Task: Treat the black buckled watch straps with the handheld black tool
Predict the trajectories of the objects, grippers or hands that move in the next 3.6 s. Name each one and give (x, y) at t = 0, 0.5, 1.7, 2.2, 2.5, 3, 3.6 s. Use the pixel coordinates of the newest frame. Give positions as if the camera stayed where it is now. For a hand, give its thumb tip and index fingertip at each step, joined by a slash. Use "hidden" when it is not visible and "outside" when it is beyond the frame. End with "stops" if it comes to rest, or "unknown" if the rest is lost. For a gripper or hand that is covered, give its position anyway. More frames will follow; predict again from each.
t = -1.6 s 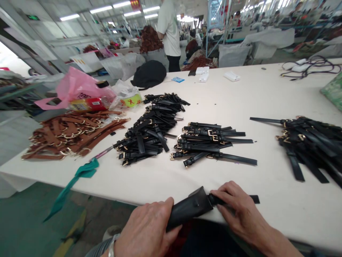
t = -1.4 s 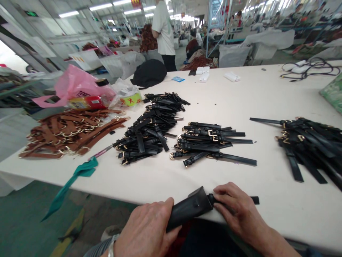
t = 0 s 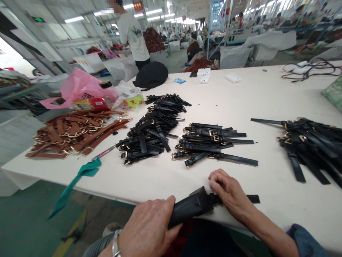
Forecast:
black handheld trimmer tool: (187, 209) (187, 208) (191, 205) (194, 204) (182, 204) (178, 197) (191, 197)
left hand: (176, 223)/(173, 211) (177, 221)/(175, 210) (178, 216)/(176, 211) (183, 213)/(179, 210) (173, 215)/(167, 214) (171, 210)/(166, 207) (184, 208)/(178, 204)
right hand: (212, 183)/(217, 191) (216, 202)/(209, 196) (220, 199)/(213, 197) (220, 197)/(213, 194) (220, 199)/(213, 196) (224, 207)/(214, 193) (226, 204)/(219, 194)

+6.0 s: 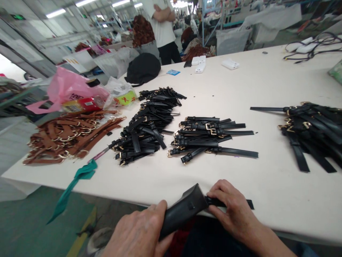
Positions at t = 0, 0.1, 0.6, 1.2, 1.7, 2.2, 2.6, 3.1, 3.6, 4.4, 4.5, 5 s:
black handheld trimmer tool: (181, 212) (185, 208) (172, 218) (169, 213) (168, 218) (169, 220) (168, 221) (169, 221) (170, 225) (171, 219) (171, 219) (163, 221)
black strap with gold buckle: (223, 203) (223, 203) (221, 204) (219, 205) (201, 206) (198, 204) (203, 206) (207, 203) (213, 201) (207, 197) (207, 197) (210, 189)
left hand: (169, 228)/(166, 217) (173, 222)/(170, 211) (162, 235)/(160, 224) (160, 232)/(157, 225) (160, 239)/(157, 230) (161, 243)/(158, 235) (161, 245)/(158, 237) (161, 244)/(159, 237) (161, 248)/(157, 243) (163, 242)/(159, 236) (163, 242)/(160, 236) (154, 241)/(149, 244)
right hand: (212, 204)/(208, 201) (211, 205)/(210, 203) (211, 207)/(208, 202) (210, 210)/(204, 199) (205, 198)/(204, 207) (204, 200)/(201, 202) (207, 201)/(209, 206) (208, 190)/(211, 192) (209, 198)/(211, 203) (202, 189)/(204, 195) (201, 186)/(204, 193) (201, 195)/(199, 200)

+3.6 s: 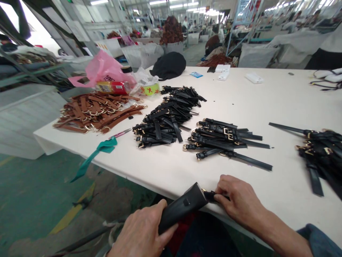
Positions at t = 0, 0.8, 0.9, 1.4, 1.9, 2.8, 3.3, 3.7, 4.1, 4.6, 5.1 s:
black handheld trimmer tool: (181, 208) (182, 204) (183, 204) (177, 202) (185, 192) (185, 193) (196, 188) (203, 187) (204, 184) (205, 188) (189, 169)
black strap with gold buckle: (223, 198) (218, 194) (218, 193) (223, 186) (225, 186) (228, 187) stops
left hand: (172, 225)/(167, 221) (174, 220)/(170, 215) (175, 220)/(171, 216) (170, 215)/(164, 218) (176, 204)/(172, 194) (175, 203)/(171, 198) (184, 196)/(182, 191) (189, 194)/(188, 188) (190, 192)/(188, 187) (189, 195)/(190, 188) (185, 181)/(176, 175)
right hand: (220, 195)/(222, 199) (214, 185)/(215, 191) (214, 182)/(216, 189) (214, 189)/(211, 194) (212, 175)/(212, 179) (225, 191)/(219, 185) (226, 190)/(221, 185) (227, 190)/(221, 182) (229, 190)/(221, 182) (229, 190)/(222, 183) (230, 190)/(223, 185)

